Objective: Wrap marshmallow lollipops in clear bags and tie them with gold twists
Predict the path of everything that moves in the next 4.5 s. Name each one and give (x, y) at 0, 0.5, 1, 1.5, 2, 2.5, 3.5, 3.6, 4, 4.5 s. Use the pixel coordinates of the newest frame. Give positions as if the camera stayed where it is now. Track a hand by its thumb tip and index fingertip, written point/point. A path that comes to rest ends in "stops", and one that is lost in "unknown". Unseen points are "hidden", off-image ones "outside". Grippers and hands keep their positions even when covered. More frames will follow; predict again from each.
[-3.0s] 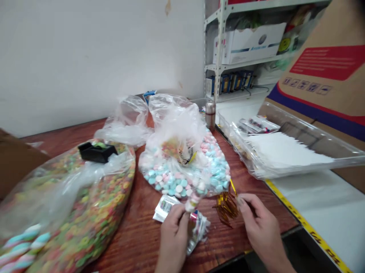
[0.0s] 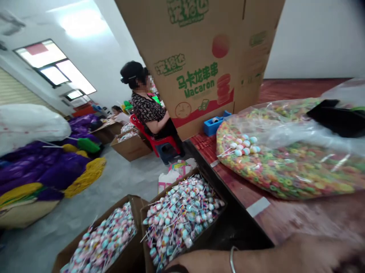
left hand: outside (204, 186)/(203, 188) outside outside unknown

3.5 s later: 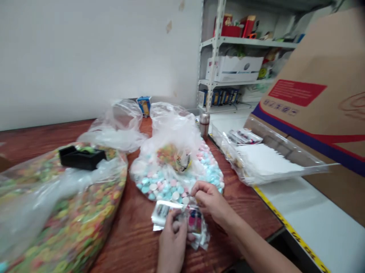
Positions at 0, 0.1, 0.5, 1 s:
stack of printed clear bags: (180, 221) (182, 222) (181, 225) (168, 227)
printed clear bag: (190, 206) (190, 207) (204, 197) (189, 232)
left hand: (189, 218)/(182, 216) (187, 216)/(183, 222) (181, 211)/(180, 222) (183, 239)/(200, 219)
right hand: (197, 196)/(193, 196) (197, 195)/(194, 195) (214, 192)/(217, 193) (204, 238)/(195, 223)

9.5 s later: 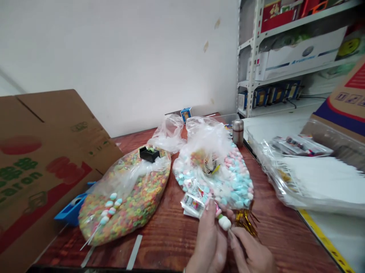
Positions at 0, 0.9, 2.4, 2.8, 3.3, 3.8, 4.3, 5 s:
printed clear bag: (202, 196) (194, 207) (198, 204) (195, 200) (203, 199) (203, 199) (204, 200) (229, 201)
marshmallow lollipop: (221, 218) (191, 206) (198, 204) (195, 200) (203, 199) (203, 199) (204, 200) (229, 201)
gold twist tie: hidden hidden hidden hidden hidden hidden (255, 206) (217, 205)
left hand: (211, 200)/(217, 202) (197, 208)/(203, 212) (207, 221)/(207, 218) (204, 213)/(203, 212) (204, 211)/(204, 204) (204, 213)/(205, 208) (204, 212)/(205, 207) (215, 211)/(217, 207)
right hand: (231, 239)/(227, 238) (205, 231)/(202, 220) (245, 225)/(241, 225) (262, 215)/(259, 220) (263, 216)/(259, 218) (267, 215)/(261, 212) (259, 211)/(257, 216) (220, 214)/(218, 219)

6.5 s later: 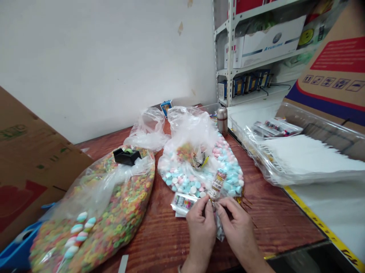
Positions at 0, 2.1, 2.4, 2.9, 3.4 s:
stack of printed clear bags: (191, 207) (195, 213) (192, 216) (193, 228) (193, 228)
printed clear bag: hidden hidden (181, 208) (168, 206) (167, 225)
right hand: (219, 206)/(216, 211) (193, 210)/(194, 201) (185, 198)/(186, 203) (169, 202)/(168, 208) (183, 228)/(184, 231)

